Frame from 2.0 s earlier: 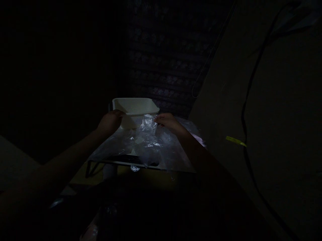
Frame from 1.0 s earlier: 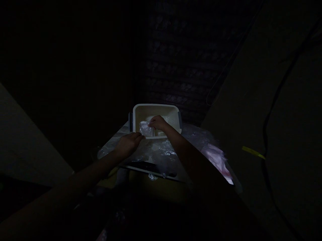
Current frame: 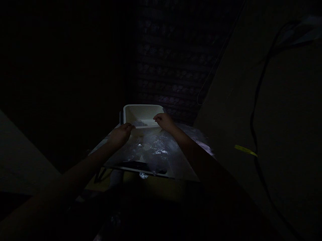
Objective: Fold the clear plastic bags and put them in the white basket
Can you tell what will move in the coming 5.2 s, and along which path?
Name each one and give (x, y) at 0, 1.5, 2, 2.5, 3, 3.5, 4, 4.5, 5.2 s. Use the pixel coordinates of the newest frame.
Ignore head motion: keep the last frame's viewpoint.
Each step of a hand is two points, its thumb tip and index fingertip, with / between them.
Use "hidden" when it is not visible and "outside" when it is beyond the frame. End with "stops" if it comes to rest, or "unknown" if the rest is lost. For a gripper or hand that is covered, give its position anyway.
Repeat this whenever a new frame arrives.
clear plastic bag: hidden (180, 150) (180, 150) (180, 150) (180, 150) (180, 150) (184, 154) (173, 151) (165, 151)
left hand: (130, 132)/(134, 128) (153, 145)/(150, 146) (158, 151)/(160, 149) (160, 151)/(160, 151) (157, 150)/(156, 149) (164, 145)/(165, 142) (182, 143)/(182, 134) (161, 136)/(161, 136) (149, 136)/(150, 136)
right hand: (157, 120)/(152, 120) (157, 160)/(157, 160) (192, 140)/(191, 139) (195, 138)/(193, 141) (193, 141)/(195, 143) (192, 145)/(191, 137) (187, 140)/(184, 140) (180, 141)/(178, 142) (173, 140)/(172, 142)

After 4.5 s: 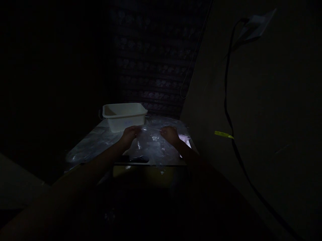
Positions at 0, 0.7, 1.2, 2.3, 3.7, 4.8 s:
clear plastic bag: (152, 142) (146, 143) (147, 142) (144, 146) (146, 143) (145, 148)
left hand: (142, 130)/(142, 130) (131, 131)/(131, 131) (138, 139)/(136, 130) (129, 139)/(131, 143) (135, 133)/(133, 139) (137, 148)/(140, 142)
right hand: (161, 132)/(160, 134) (154, 133)/(154, 134) (155, 132)/(153, 130) (151, 143)/(152, 135) (160, 132)/(160, 134) (155, 135)/(154, 132)

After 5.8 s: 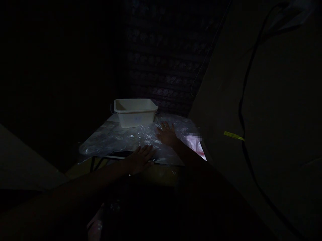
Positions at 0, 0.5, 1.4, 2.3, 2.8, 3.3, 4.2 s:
left hand: (154, 163)/(156, 151) (151, 153)/(151, 143) (135, 151)/(135, 137) (138, 154)/(135, 155) (140, 160)/(137, 169) (139, 168)/(139, 170) (139, 173)/(139, 174)
right hand: (157, 135)/(157, 128) (166, 135)/(163, 132) (147, 150)/(142, 146) (146, 143)/(144, 139) (150, 142)/(147, 137) (146, 143)/(146, 132) (139, 145)/(141, 131)

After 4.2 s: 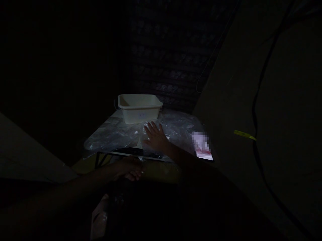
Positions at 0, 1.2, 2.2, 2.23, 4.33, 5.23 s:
left hand: (143, 170)/(143, 171) (158, 161)/(165, 153) (163, 162)/(168, 149) (163, 162)/(168, 149) unknown
right hand: (143, 142)/(145, 128) (180, 140)/(178, 140) (169, 135)/(169, 134) (170, 135)/(169, 134) (164, 125)/(166, 117) (174, 146)/(167, 143)

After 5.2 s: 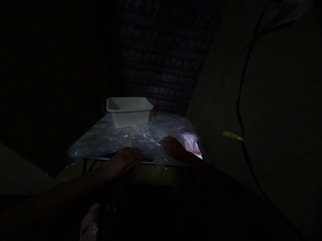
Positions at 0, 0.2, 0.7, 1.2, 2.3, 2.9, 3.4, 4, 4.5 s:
clear plastic bag: (149, 143) (149, 142) (148, 142) (148, 146) (147, 147) (146, 151) (146, 149) (147, 150) (150, 150)
left hand: (133, 162)/(143, 155) (136, 162)/(144, 153) (135, 164)/(145, 158) (135, 148)/(141, 146) (136, 145)/(135, 150) (137, 147)/(135, 152) (134, 150)/(130, 147) (135, 156)/(135, 149) (144, 161)/(149, 149)
right hand: (165, 148)/(159, 145) (163, 141)/(155, 137) (164, 133)/(158, 126) (162, 155)/(156, 146) (160, 143)/(159, 147) (159, 148)/(158, 150) (159, 152)/(163, 154) (162, 149)/(161, 149) (158, 151)/(157, 147)

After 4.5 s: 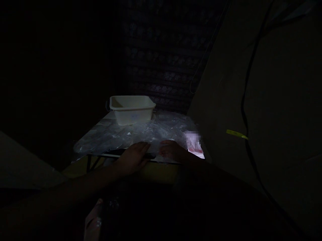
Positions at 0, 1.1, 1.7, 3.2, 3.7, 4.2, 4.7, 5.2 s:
clear plastic bag: (152, 147) (143, 137) (145, 134) (146, 139) (148, 139) (153, 136) (152, 135) (151, 130)
left hand: (146, 158)/(151, 146) (137, 132)/(137, 130) (136, 132)/(136, 131) (148, 155)/(145, 140) (149, 155)/(145, 141) (144, 139)/(146, 136) (145, 141)/(146, 141) (150, 127)/(149, 126)
right hand: (161, 148)/(160, 144) (157, 133)/(154, 133) (160, 133)/(157, 130) (144, 149)/(145, 138) (153, 148)/(154, 138) (163, 136)/(160, 133) (163, 134)/(160, 132) (164, 121)/(158, 124)

